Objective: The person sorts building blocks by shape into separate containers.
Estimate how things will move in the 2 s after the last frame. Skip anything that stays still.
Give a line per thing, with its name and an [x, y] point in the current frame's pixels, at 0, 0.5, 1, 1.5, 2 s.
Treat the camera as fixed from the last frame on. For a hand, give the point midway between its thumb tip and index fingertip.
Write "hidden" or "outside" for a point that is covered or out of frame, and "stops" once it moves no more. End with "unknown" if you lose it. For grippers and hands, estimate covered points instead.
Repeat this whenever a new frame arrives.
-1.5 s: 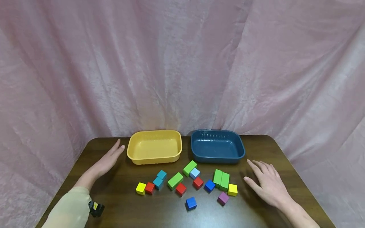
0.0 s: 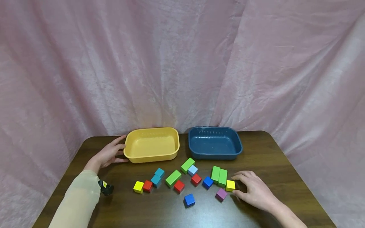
yellow cube: [230, 186] [230, 186] [231, 186] [228, 172] [199, 151]
right hand: [230, 185] [230, 186] [231, 186] [228, 172] [200, 151]

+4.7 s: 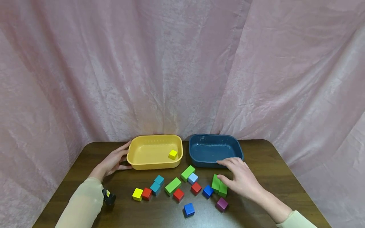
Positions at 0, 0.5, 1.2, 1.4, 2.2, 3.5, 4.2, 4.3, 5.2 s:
purple cube: [222, 205] [222, 205] [222, 205] [222, 205] [221, 204] [222, 204] [226, 195] [226, 190] [206, 156]
right hand: [215, 169] [222, 181] [222, 197] [222, 201] [221, 207] [224, 207] [227, 197] [227, 192] [206, 158]

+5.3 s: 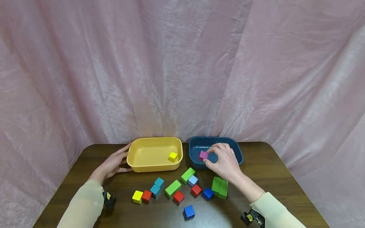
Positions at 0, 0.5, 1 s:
purple cube: [204, 156] [192, 152] [180, 150]
right hand: [203, 157] [192, 152] [181, 150]

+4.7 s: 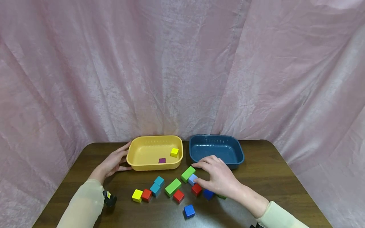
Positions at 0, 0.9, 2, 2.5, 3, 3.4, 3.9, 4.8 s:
blue cube: [189, 212] [189, 212] [189, 211] [189, 210] [189, 210] [190, 207] [191, 190] [186, 164]
right hand: [191, 173] [190, 197] [189, 209] [189, 209] [189, 209] [190, 205] [191, 190] [187, 165]

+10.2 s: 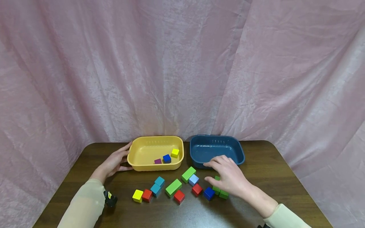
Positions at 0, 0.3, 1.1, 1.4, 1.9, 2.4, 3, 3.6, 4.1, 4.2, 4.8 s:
blue cube: [209, 193] [209, 193] [209, 193] [209, 193] [209, 192] [209, 193] [209, 192] [209, 187] [206, 180] [205, 178] [198, 165]
right hand: [202, 172] [204, 176] [207, 189] [207, 193] [207, 193] [206, 193] [207, 193] [207, 187] [204, 180] [203, 178] [196, 164]

